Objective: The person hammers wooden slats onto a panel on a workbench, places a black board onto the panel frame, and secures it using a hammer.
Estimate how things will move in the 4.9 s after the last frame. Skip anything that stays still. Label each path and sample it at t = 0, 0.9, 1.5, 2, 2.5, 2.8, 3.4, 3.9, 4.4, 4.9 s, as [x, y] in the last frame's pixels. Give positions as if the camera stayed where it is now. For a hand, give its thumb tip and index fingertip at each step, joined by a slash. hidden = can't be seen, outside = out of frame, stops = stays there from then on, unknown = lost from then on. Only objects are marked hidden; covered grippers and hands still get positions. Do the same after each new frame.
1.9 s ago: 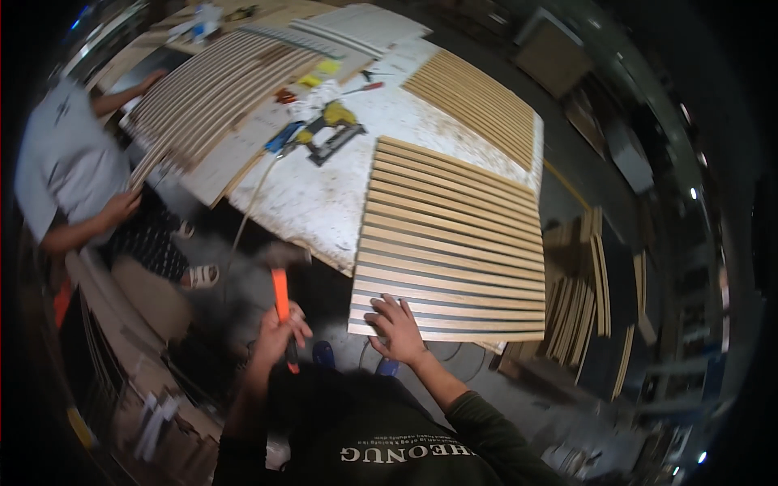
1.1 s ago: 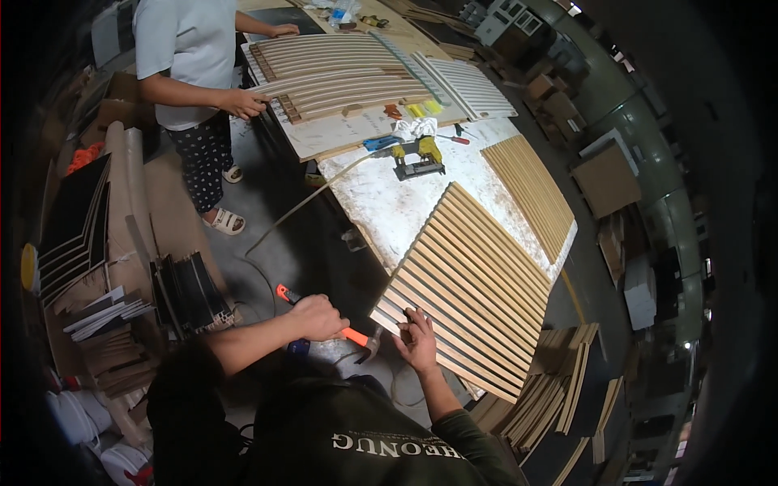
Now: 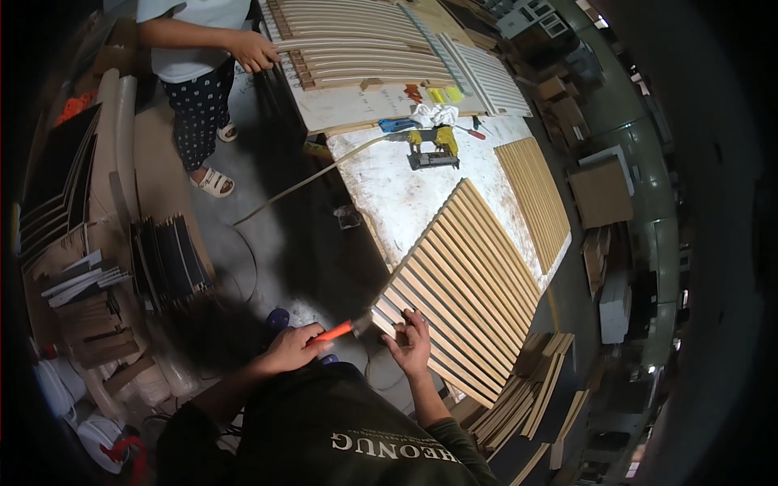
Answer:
orange-handled claw hammer: [323, 337] [326, 330] [317, 333] [334, 306] [408, 311] [419, 327] [398, 312] [396, 331] [381, 337] [382, 335]
wood-slatted panel with black backing: [462, 289] [456, 289] [457, 288] [456, 299] [457, 284] [456, 282] [447, 276] [449, 277] [456, 285] [457, 287]
left hand: [330, 342]/[324, 337] [333, 324]/[333, 342] [321, 329]/[321, 344] [347, 324]/[340, 300] [407, 321]/[401, 313] [420, 331]/[411, 334] [399, 314]/[392, 319] [396, 331]/[390, 336] [381, 336]/[374, 345] [381, 334]/[377, 344]
right hand: [390, 337]/[398, 330] [387, 335]/[398, 329] [382, 334]/[393, 328] [458, 362]/[472, 360] [474, 384]/[476, 388] [477, 384]/[476, 388] [453, 387]/[456, 391] [456, 388]/[466, 394] [460, 405]/[466, 402] [462, 405]/[462, 406]

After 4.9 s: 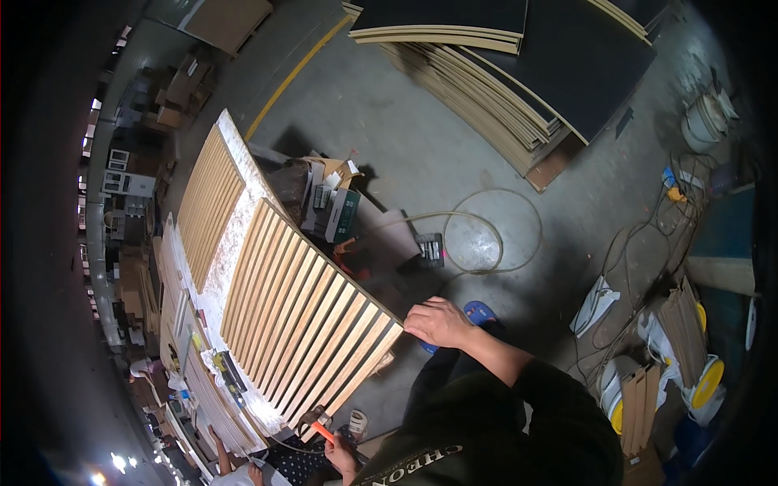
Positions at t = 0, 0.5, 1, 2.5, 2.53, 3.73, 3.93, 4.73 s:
orange-handled claw hammer: [331, 439] [328, 442] [283, 427] [349, 403] [349, 403] [349, 403] [349, 403] hidden
wood-slatted panel with black backing: [299, 322] [300, 323] [300, 323] [160, 246] [176, 225] [214, 216] [210, 223] [206, 206]
left hand: [335, 433]/[339, 441] [331, 438]/[335, 445] [281, 421]/[287, 422] [121, 349]/[124, 339] [127, 343]/[130, 334] [202, 297]/[209, 305] [196, 295]/[203, 307] [185, 265]/[193, 274]
right hand: [411, 328]/[413, 325] [422, 318]/[420, 315] [423, 278]/[431, 280] [139, 168]/[148, 153] [145, 163]/[156, 147] [279, 199]/[309, 180] [255, 191]/[289, 174] [226, 154]/[239, 155]

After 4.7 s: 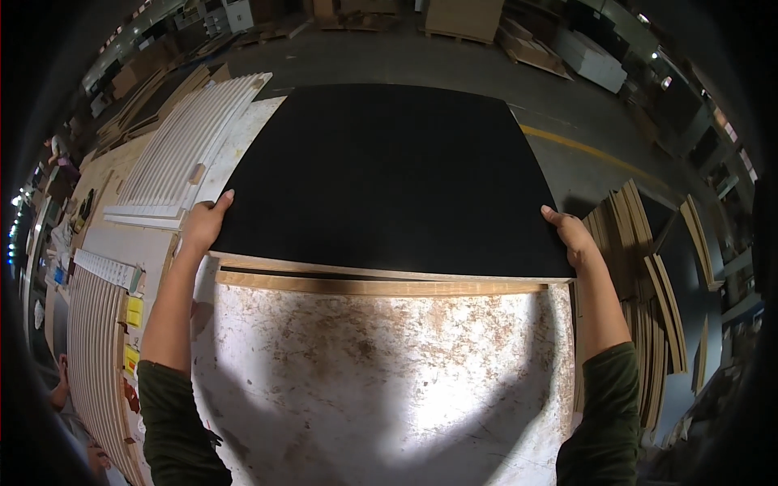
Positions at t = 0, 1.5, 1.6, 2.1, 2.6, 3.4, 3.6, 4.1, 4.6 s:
wood-slatted panel with black backing: [391, 180] [406, 193] [404, 193] [406, 191] [357, 185] [366, 199] stops
left hand: [231, 193]/[220, 213] [212, 255]/[210, 248] [211, 256]/[210, 249] [211, 254]/[211, 248] [223, 261]/[207, 255] outside outside outside outside
right hand: [544, 208]/[537, 222] [550, 266]/[544, 256] [549, 266]/[544, 257] [550, 266]/[545, 257] [548, 267]/[561, 253] [472, 424]/[498, 394] [459, 442]/[482, 412] [421, 484]/[426, 463] outside

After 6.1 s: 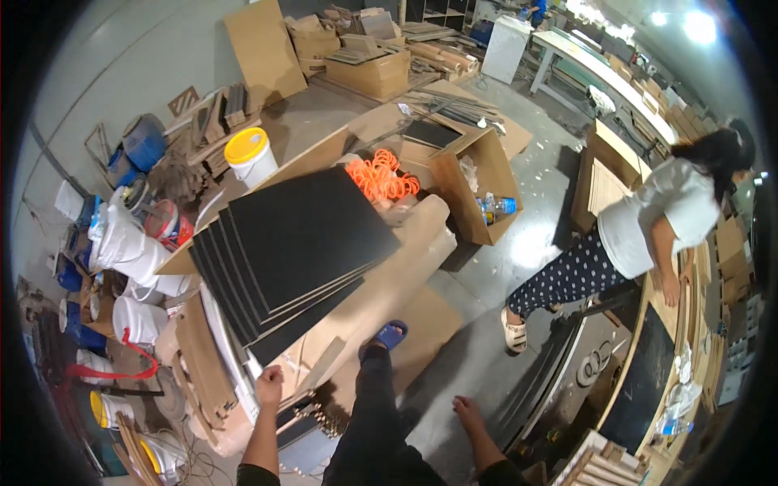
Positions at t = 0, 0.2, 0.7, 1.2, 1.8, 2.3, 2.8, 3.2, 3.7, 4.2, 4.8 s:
thin black board: [310, 236] [310, 236] [321, 225] [329, 249] [398, 287] [436, 302] [501, 415] [561, 476] outside outside outside
left hand: [280, 372]/[280, 368] [275, 320]/[260, 315] [274, 311]/[253, 305] [315, 340]/[312, 345] [320, 260]/[305, 250] [312, 298]/[299, 304] [347, 342]/[332, 344] [451, 355]/[436, 354] [580, 439]/[569, 428] [604, 476]/[608, 458] [607, 470]/[610, 455]
right hand: [455, 398]/[456, 396] [430, 314]/[434, 310] [391, 254]/[409, 240] [347, 324]/[350, 335] [447, 361]/[446, 364] [483, 373]/[491, 370] outside outside outside outside outside

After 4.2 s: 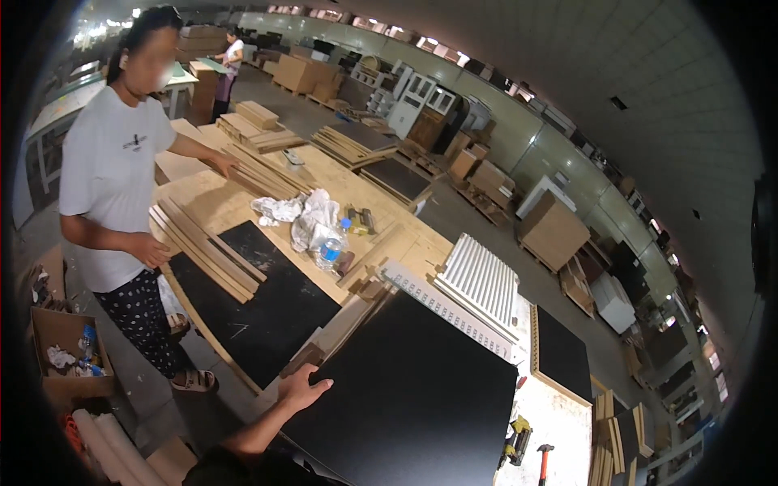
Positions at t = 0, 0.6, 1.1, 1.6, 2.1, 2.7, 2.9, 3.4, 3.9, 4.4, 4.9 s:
orange-handled claw hammer: [543, 468] [543, 468] [543, 468] [543, 468] [543, 468] [543, 468] [543, 468] [543, 468] [543, 468] [535, 465] [502, 447]
thin black board: [413, 395] [411, 378] [413, 372] [416, 371] [430, 377] [458, 397] [464, 392] [499, 403] [530, 417] [566, 430] [566, 430]
left hand: [330, 382]/[312, 368] [327, 373]/[312, 362] [331, 372]/[315, 357] [325, 377]/[316, 359] [317, 374]/[311, 351] [326, 365]/[320, 340] [350, 376]/[352, 348] [400, 387]/[397, 357] [439, 423]/[437, 398] [429, 447]/[431, 424] [497, 450]/[495, 439]
right hand: outside [481, 476]/[481, 476] [479, 464]/[485, 461] [467, 467]/[475, 460] [449, 470]/[461, 462] [446, 471]/[462, 467] outside/[445, 483] outside/[440, 483] [488, 479]/[492, 474] [519, 477]/[520, 480] [470, 485]/[472, 475]

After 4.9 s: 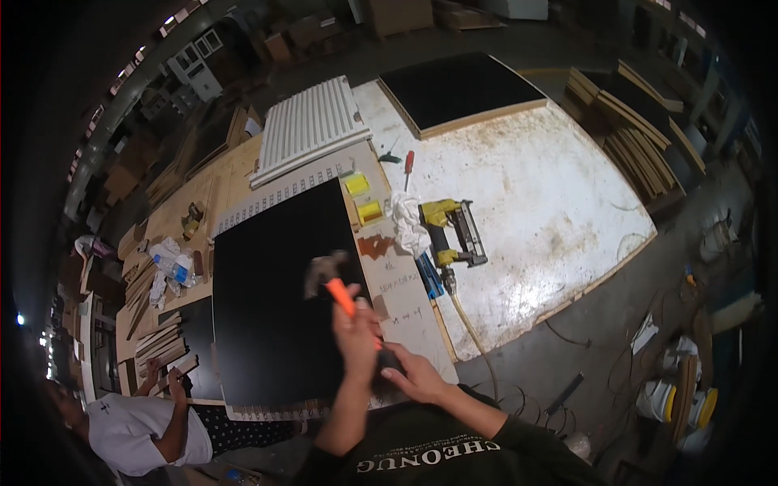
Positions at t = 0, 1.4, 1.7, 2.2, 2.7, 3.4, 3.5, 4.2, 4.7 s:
orange-handled claw hammer: [351, 310] [311, 259] [305, 235] [256, 266] [211, 346] [256, 409] [268, 412] [282, 363] [197, 285]
thin black board: [282, 298] [309, 284] [303, 273] [292, 273] [278, 301] [293, 303] [291, 305] [289, 300] [284, 297]
left hand: [367, 308]/[361, 292] [320, 250]/[315, 254] [312, 229]/[306, 232] [261, 259]/[258, 266] [218, 342]/[218, 345] [275, 417]/[270, 409] [291, 415]/[286, 402] [297, 364]/[296, 354] [202, 285]/[200, 276]
right hand: [391, 366]/[391, 345] [379, 362]/[389, 348] [381, 367]/[392, 350] [386, 368]/[398, 344] [402, 364]/[410, 337] [414, 357]/[422, 336] [408, 357]/[418, 339] [390, 353]/[405, 340] [267, 307]/[277, 278]

